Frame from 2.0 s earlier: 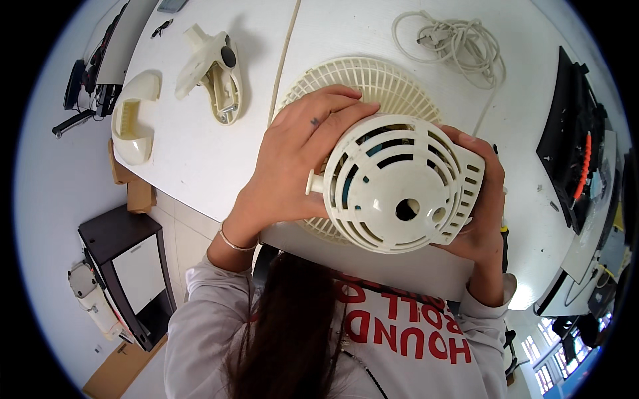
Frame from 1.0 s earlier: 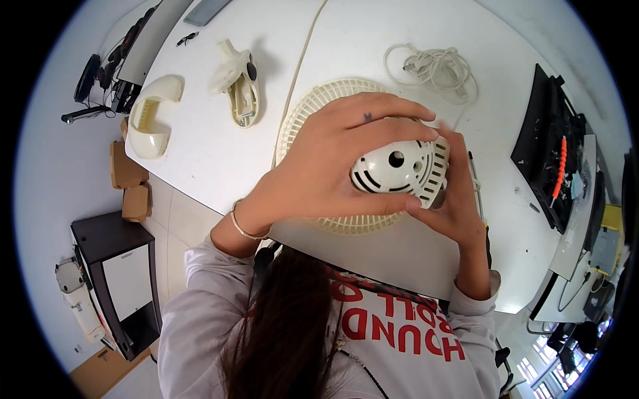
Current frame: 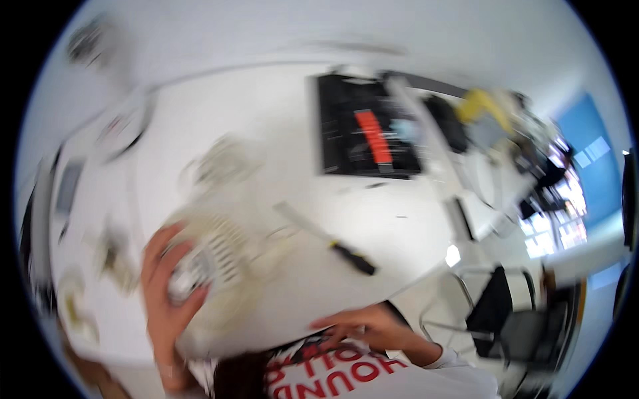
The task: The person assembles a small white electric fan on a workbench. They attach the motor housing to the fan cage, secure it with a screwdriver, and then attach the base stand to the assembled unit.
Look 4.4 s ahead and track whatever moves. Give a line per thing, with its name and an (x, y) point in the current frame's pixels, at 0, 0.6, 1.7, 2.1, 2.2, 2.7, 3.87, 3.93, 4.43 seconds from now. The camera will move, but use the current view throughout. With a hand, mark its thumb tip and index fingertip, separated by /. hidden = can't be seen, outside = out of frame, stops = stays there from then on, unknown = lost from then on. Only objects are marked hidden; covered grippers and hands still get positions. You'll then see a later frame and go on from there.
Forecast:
left hand: (201, 287)/(181, 243) (309, 333)/(279, 287) (342, 328)/(271, 287) (375, 367)/(301, 298) (364, 360)/(279, 292) outside/(314, 371) (207, 308)/(152, 265) (209, 302)/(157, 244) (226, 307)/(204, 254)
right hand: (349, 334)/(323, 310) (339, 351)/(296, 262) (393, 382)/(340, 266) outside/(363, 281) (388, 398)/(371, 287) (523, 374)/(488, 297) (264, 308)/(250, 238) (248, 297)/(235, 223) (241, 295)/(220, 219)

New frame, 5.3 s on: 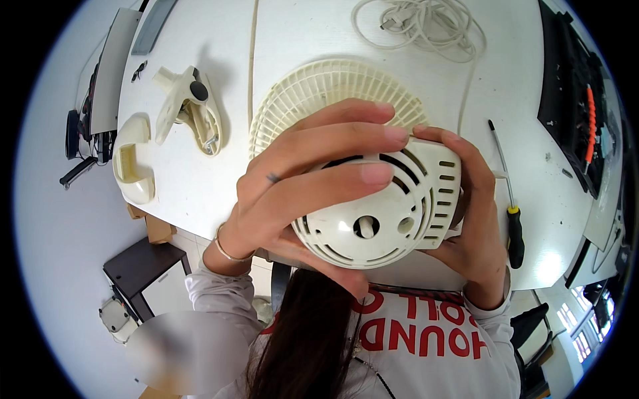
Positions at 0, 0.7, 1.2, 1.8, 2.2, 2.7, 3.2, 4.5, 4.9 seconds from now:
white fan head with motor housing and cage: (364, 195) (359, 167) (360, 176) (358, 178) (358, 178) (362, 178) (345, 185) (344, 186) (356, 187)
small metal screw: hidden hidden hidden hidden (547, 123) (562, 156) (410, 232) (407, 222) (410, 221)
left hand: (358, 297)/(389, 165) (377, 268)/(402, 172) (367, 243)/(387, 162) (362, 241)/(382, 153) (363, 242)/(384, 152) (368, 245)/(393, 151) (378, 249)/(407, 159) (375, 245)/(408, 158) (370, 238)/(403, 152)
right hand: (396, 235)/(443, 133) (399, 232)/(435, 135) (575, 230)/(605, 201) (572, 130)/(571, 115) (548, 123)/(549, 115) (561, 147)/(562, 136) (439, 205)/(443, 194) (443, 214)/(427, 204) (544, 235)/(580, 194)

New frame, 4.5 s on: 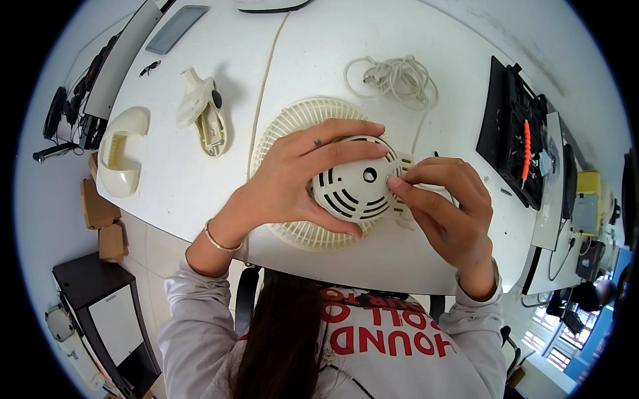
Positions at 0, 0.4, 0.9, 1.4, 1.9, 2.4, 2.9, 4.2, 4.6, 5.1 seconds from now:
white fan head with motor housing and cage: (337, 178) (345, 181) (346, 196) (348, 212) (344, 214) (344, 208) (346, 215) (340, 224) (340, 226) (346, 227)
black and yellow screwdriver: (437, 156) (437, 156) (481, 220) (575, 233) (555, 152) (558, 174) (551, 157) (532, 167) (533, 178) (527, 162)
left hand: (355, 229)/(384, 153) (351, 224)/(381, 151) (356, 202)/(382, 150) (392, 173)/(378, 139) (392, 169)/(383, 135) (389, 167)/(378, 134) (394, 166)/(381, 138) stops
right hand: (405, 198)/(397, 181) (487, 224)/(508, 184) (492, 247)/(506, 232) unknown

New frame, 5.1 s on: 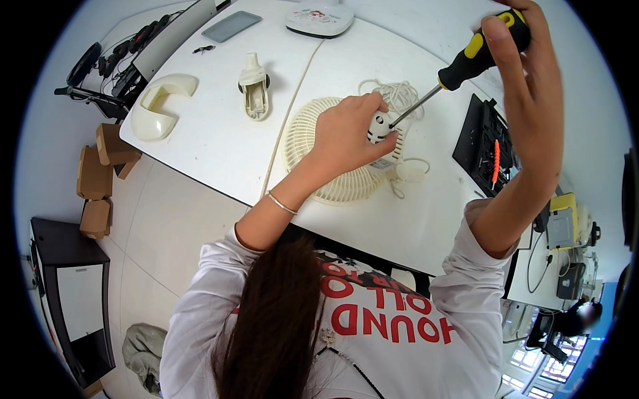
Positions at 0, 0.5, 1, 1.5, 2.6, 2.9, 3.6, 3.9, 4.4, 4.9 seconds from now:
black and yellow screwdriver: (449, 79) (453, 79) (461, 87) (456, 85) (472, 74) (479, 81) (469, 57) (462, 66) (457, 61) (445, 66)
left hand: (391, 133)/(381, 111) (390, 133)/(381, 111) (389, 133)/(380, 110) (393, 96)/(402, 94) (516, 111)/(493, 106) (516, 120)/(498, 104) (502, 86)/(476, 77) (493, 103)/(475, 97) (456, 88)/(441, 79) (467, 92)/(424, 96)
right hand: (495, 28)/(490, 0) (525, 26)/outside (503, 35)/(495, 19) (476, 50)/(482, 7) (491, 79)/outside (493, 83)/(501, 31) (505, 40)/outside (482, 57)/(502, 14) (506, 56)/outside (480, 45)/outside

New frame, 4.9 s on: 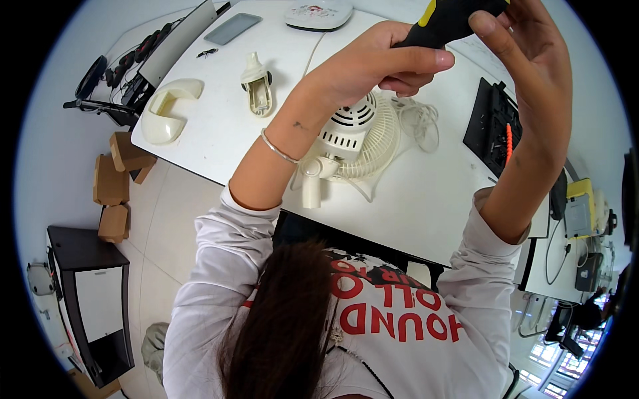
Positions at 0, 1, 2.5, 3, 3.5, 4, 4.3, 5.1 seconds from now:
black and yellow screwdriver: (421, 38) (369, 36) (504, 176) (471, 204) (462, 195) stops
left hand: (453, 63)/(411, 74) (364, 137)/(369, 91) (376, 132)/(368, 93) (379, 129)/(366, 87) (373, 109)/(358, 81) (321, 48)/(319, 28) (346, 94)/(342, 71) (376, 126)/(364, 85)
right hand: (453, 11)/outside outside (547, 140)/(550, 122) (502, 189)/(499, 192) (487, 177)/(487, 177) (284, 229)/(282, 199) (333, 203)/(346, 168) (354, 182)/(379, 160)

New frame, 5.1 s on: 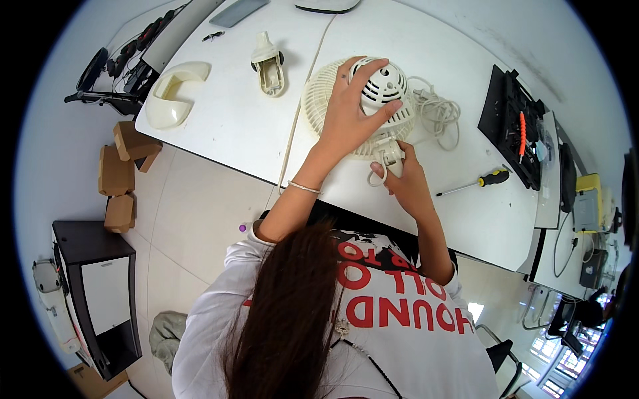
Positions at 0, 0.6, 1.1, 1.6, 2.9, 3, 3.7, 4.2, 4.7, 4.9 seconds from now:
white fan head with motor housing and cage: (372, 106) (371, 101) (374, 103) (376, 104) (378, 104) (378, 104) (372, 94) (369, 70) (379, 8) outside
right hand: (372, 164)/(397, 143) (396, 150)/(394, 148) (385, 155)/(396, 151) (375, 161)/(397, 147) (377, 161)/(401, 157) (377, 161)/(402, 157) (396, 137)/(405, 130) (408, 141)/(424, 110) (423, 99)/(454, 73) (447, 102)/(475, 74)

